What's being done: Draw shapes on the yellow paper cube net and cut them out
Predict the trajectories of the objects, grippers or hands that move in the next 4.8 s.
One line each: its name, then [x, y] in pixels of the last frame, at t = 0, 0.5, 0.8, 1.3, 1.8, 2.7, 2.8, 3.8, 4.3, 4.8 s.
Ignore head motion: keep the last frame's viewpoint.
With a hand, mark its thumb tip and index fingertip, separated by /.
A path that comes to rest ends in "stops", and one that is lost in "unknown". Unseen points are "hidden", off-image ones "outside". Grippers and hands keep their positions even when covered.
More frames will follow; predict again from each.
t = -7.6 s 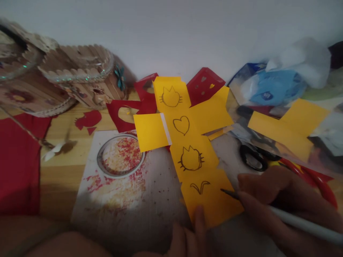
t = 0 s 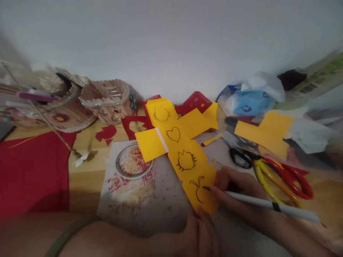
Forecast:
white marker pen: [260, 203] [254, 203] [256, 202] [261, 205] [260, 204] [260, 203] [260, 203] [263, 202] [283, 212] [264, 206]
left hand: [209, 230]/[206, 213] [212, 234]/[206, 213] [212, 235]/[207, 215] [211, 235]/[207, 215] [211, 234]/[208, 216] [211, 230]/[207, 215] [212, 231]/[207, 216] [211, 234]/[208, 217] [214, 244]/[209, 217] [213, 243]/[210, 219]
right hand: [210, 183]/[228, 194] [207, 185]/[224, 198] [209, 183]/[227, 196] [211, 183]/[231, 195] [211, 185]/[228, 195] [213, 183]/[230, 196] [213, 183]/[231, 195] [214, 183]/[232, 196] [221, 181]/[240, 195] [214, 185]/[232, 198]

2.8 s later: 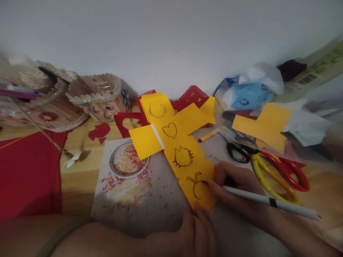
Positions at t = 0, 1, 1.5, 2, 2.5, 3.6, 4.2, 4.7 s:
white marker pen: [258, 198] [261, 197] [281, 207] [262, 201] [264, 201] [264, 202] [264, 208] [277, 199]
left hand: [209, 227]/[204, 212] [208, 230]/[205, 213] [211, 240]/[207, 213] [210, 240]/[208, 215] [210, 239]/[207, 215] [210, 240]/[207, 215] [211, 240]/[207, 216] [209, 238]/[207, 215]
right hand: [210, 180]/[229, 191] [212, 179]/[230, 192] [218, 177]/[238, 191] [212, 182]/[229, 194] [213, 182]/[231, 194] [214, 185]/[232, 197] [217, 197]/[237, 207] [218, 189]/[245, 203]

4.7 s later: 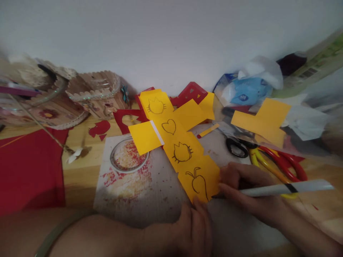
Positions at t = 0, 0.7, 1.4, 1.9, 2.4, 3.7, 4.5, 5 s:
white marker pen: [273, 190] [259, 207] [257, 206] [258, 208] [267, 210] [287, 163] [281, 159] [240, 162]
left hand: [207, 228]/[206, 207] [208, 231]/[203, 210] [208, 229]/[203, 209] [208, 232]/[204, 209] [206, 232]/[205, 208] [217, 241]/[210, 213] unknown
right hand: [217, 182]/[242, 195] [209, 192]/[226, 203] [207, 193]/[222, 201] [208, 192]/[226, 202] [215, 194]/[231, 204] [234, 145]/[247, 160] [251, 137]/[241, 135] [223, 166]/[217, 150]

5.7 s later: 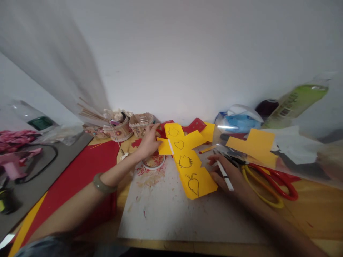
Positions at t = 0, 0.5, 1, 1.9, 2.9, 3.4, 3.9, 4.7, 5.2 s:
yellow paper cube net: [182, 153] [177, 153] [177, 153] [173, 156] [184, 172] [192, 171] [194, 165] [188, 157] [188, 157]
white marker pen: [223, 173] [226, 168] [225, 168] [228, 166] [230, 184] [255, 191] [274, 199] [249, 178] [235, 165]
left hand: [164, 132]/[162, 125] [159, 130]/[156, 126] [160, 137]/[158, 134] [154, 132]/[154, 133] [168, 139]/[168, 137] [170, 169]/[176, 156] [194, 212]/[203, 198] unknown
right hand: [210, 172]/[208, 161] [211, 161]/[212, 154] [209, 162]/[212, 155] [214, 157]/[216, 152] [217, 176]/[216, 167] [232, 175]/[237, 176] [239, 175]/[248, 179] [221, 164]/[210, 160] [206, 166]/[215, 169]

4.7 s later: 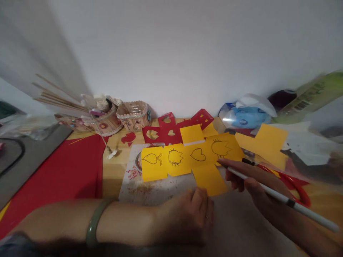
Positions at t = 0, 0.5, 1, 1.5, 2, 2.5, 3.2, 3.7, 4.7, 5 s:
white marker pen: [274, 194] [248, 171] [241, 173] [245, 175] [238, 174] [237, 175] [235, 176] [236, 179] [241, 178] [242, 180]
right hand: [235, 172]/[218, 164] [211, 168]/[222, 173] [209, 167]/[220, 175] [210, 169]/[220, 177] [210, 167]/[220, 175] [208, 166]/[216, 179] [209, 165]/[218, 179] [212, 170]/[225, 182] [210, 170]/[222, 180] [210, 170]/[220, 179]

